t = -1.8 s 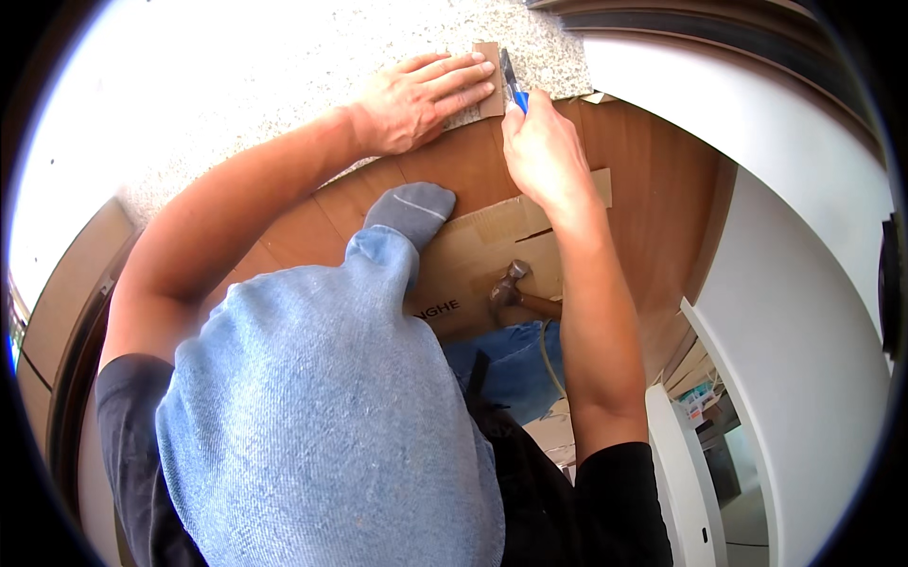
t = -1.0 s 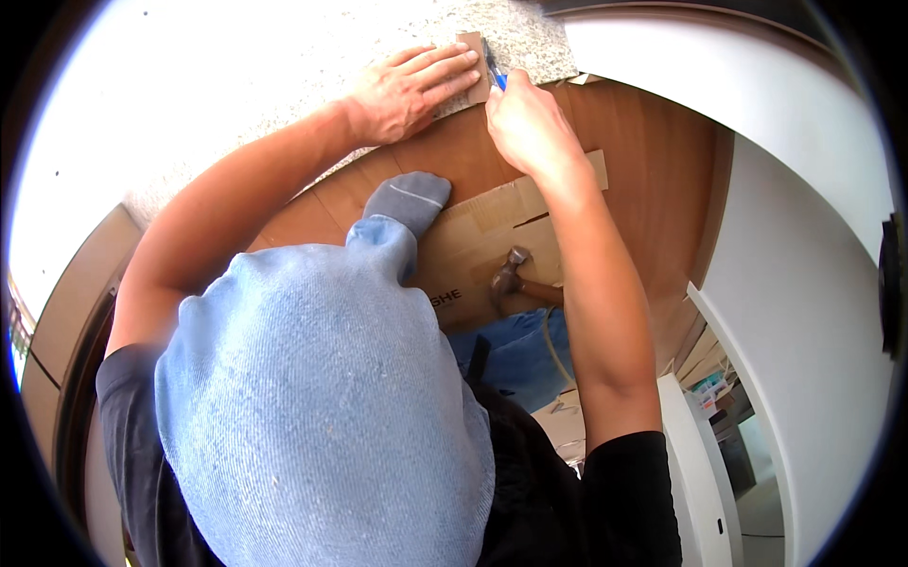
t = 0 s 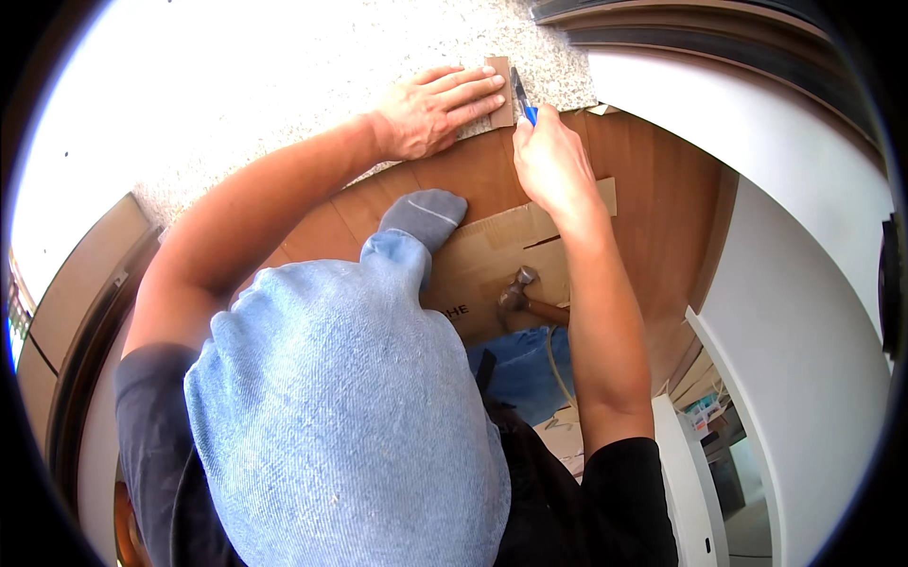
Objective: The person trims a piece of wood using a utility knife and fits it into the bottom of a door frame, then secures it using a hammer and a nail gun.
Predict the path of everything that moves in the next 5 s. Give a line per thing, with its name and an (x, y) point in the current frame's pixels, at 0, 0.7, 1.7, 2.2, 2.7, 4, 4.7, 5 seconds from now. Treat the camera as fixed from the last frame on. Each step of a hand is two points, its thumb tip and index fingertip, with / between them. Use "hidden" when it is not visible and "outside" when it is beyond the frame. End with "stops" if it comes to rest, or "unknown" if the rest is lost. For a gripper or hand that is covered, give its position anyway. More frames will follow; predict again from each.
blue utility knife: (529, 112) (529, 111) (526, 111) (528, 116) (526, 121) (524, 142) (527, 133) (525, 132)
right hand: (526, 120)/(539, 128) (526, 122)/(540, 130) (525, 122)/(537, 128) (525, 126)/(539, 130) (520, 129)/(536, 135) (514, 147)/(526, 144) (517, 141)/(533, 145) (516, 143)/(533, 148)

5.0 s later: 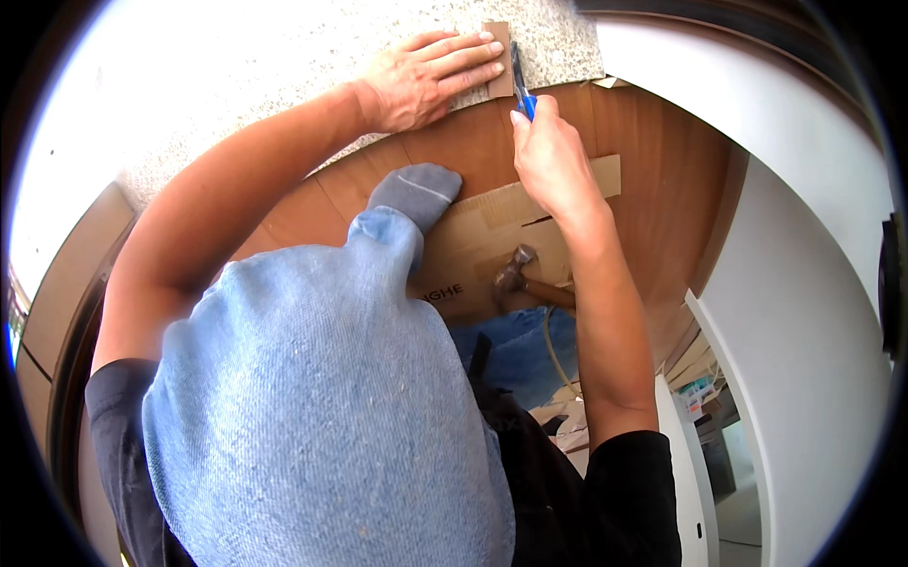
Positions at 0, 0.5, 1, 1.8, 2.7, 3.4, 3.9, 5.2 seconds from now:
blue utility knife: (526, 103) (529, 111) (525, 105) (521, 108) (519, 112) (516, 116) (513, 109) (504, 126)
right hand: (516, 115)/(535, 121) (517, 120)/(534, 129) (515, 117)/(534, 126) (510, 120)/(530, 126) (507, 127)/(538, 110) (507, 132)/(530, 126) (504, 125)/(525, 128) (492, 129)/(509, 122)

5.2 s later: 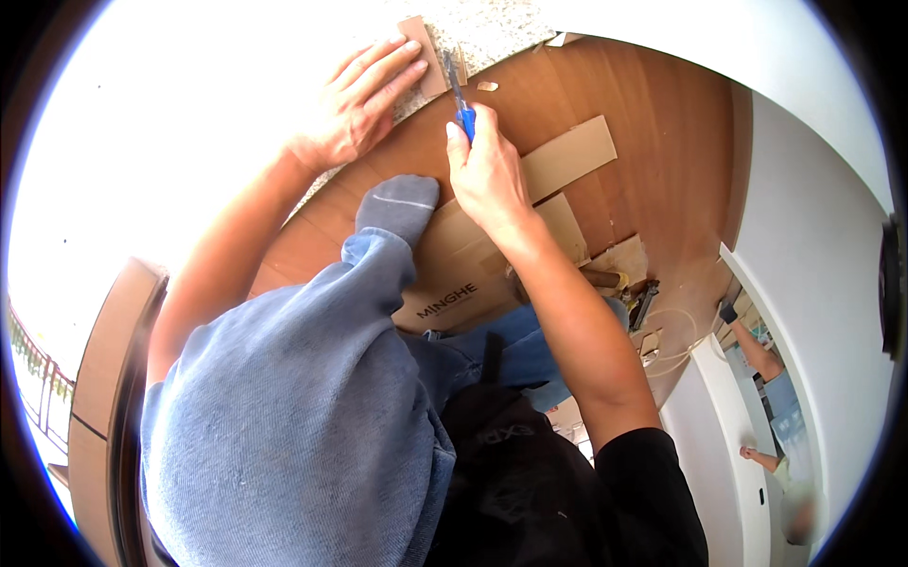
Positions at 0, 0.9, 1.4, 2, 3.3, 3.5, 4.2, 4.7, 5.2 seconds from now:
small brown wood piece: (423, 57) (428, 58) (428, 56) (429, 57) (431, 57) (401, 69) (509, 202) (526, 210) (546, 32)
blue utility knife: (465, 119) (465, 89) (466, 83) (466, 83) (484, 111) (519, 181) (503, 191) stops
thin wood offcut scraps: (461, 65) (461, 65) (461, 65) (461, 65) (461, 65) (461, 65) (461, 65) (350, 13) outside
left hand: (377, 104)/(427, 60) (378, 107)/(431, 62) (385, 106)/(432, 61) (388, 106)/(436, 61) (386, 103)/(430, 63) (392, 55)/(378, 24) (489, 212)/(510, 177) (475, 101)/(479, 92) (416, 22)/(422, 8)
right hand: (452, 127)/(472, 113) (452, 101)/(473, 96) (457, 97)/(483, 96) (458, 96)/(485, 96) (468, 126)/(489, 118) (507, 185)/(525, 168) (521, 197)/(517, 181) (557, 217)/(550, 207) (548, 65)/(558, 58)

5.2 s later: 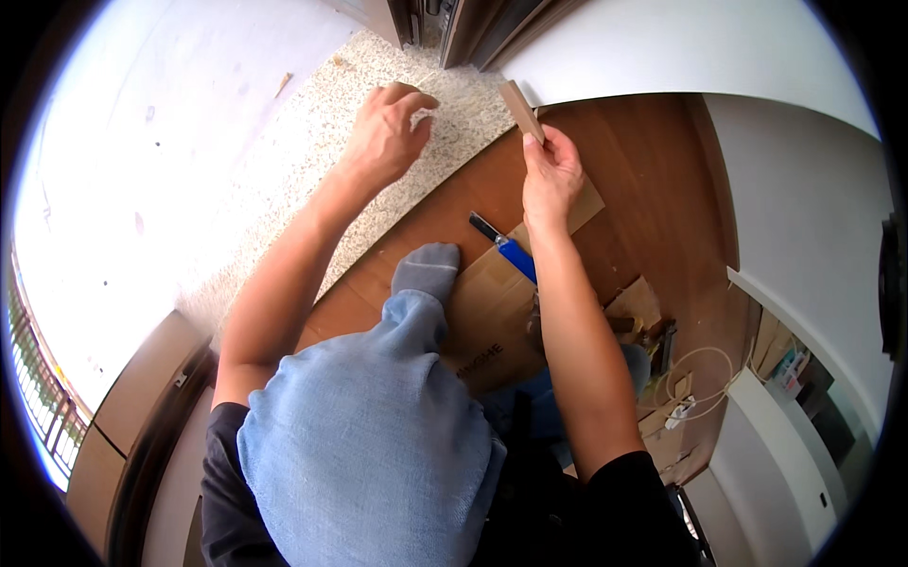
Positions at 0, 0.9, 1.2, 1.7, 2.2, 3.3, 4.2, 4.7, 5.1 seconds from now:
small brown wood piece: (522, 112) (519, 93) (535, 105) (519, 100) (485, 81) hidden (522, 98) (469, 126) (430, 160)
blue utility knife: (512, 252) (512, 252) (512, 252) (512, 252) (512, 252) (512, 252) (527, 251) (543, 262) (482, 225)
left hand: (426, 118)/(429, 106) (514, 89)/(501, 92) (519, 90)/(506, 110) (511, 89)/(502, 103) (488, 83)/(472, 91) (448, 94)/(449, 102) (500, 98)/(508, 86) (467, 134)/(456, 133) (412, 176)/(399, 160)
right hand: (528, 138)/(536, 132) (541, 166)/(549, 161) (539, 173)/(544, 170) (558, 211)/(562, 207) (573, 252)/(574, 248) (585, 267)/(586, 261) (520, 263)/(535, 245) (528, 264)/(541, 244) (472, 237)/(486, 216)

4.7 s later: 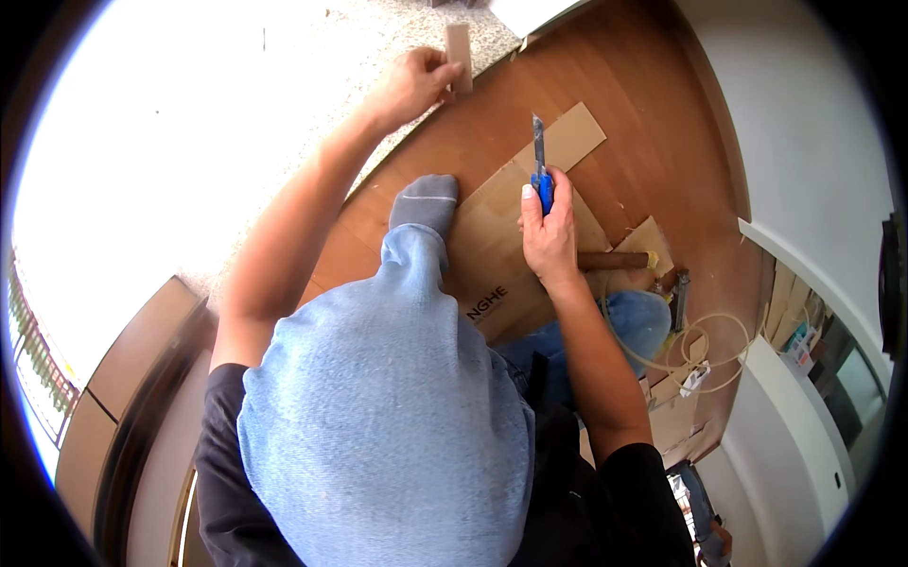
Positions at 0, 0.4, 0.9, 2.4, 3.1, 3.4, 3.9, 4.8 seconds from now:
small brown wood piece: (458, 58) (421, 94) stops
blue utility knife: (542, 184) (475, 149) (450, 115) (442, 104) (441, 101) (441, 103) (444, 106) (448, 114)
left hand: (456, 64)/(446, 67) (404, 110)/(390, 96) (398, 138)/(422, 104) (402, 143)/(424, 104) stops
right hand: (527, 189)/(540, 172) (466, 163)/(480, 144) (446, 121)/(463, 127) (442, 114)/(465, 120) (442, 112)/(466, 115) (442, 116)/(467, 116) (441, 115)/(467, 119) (445, 125)/(471, 126)

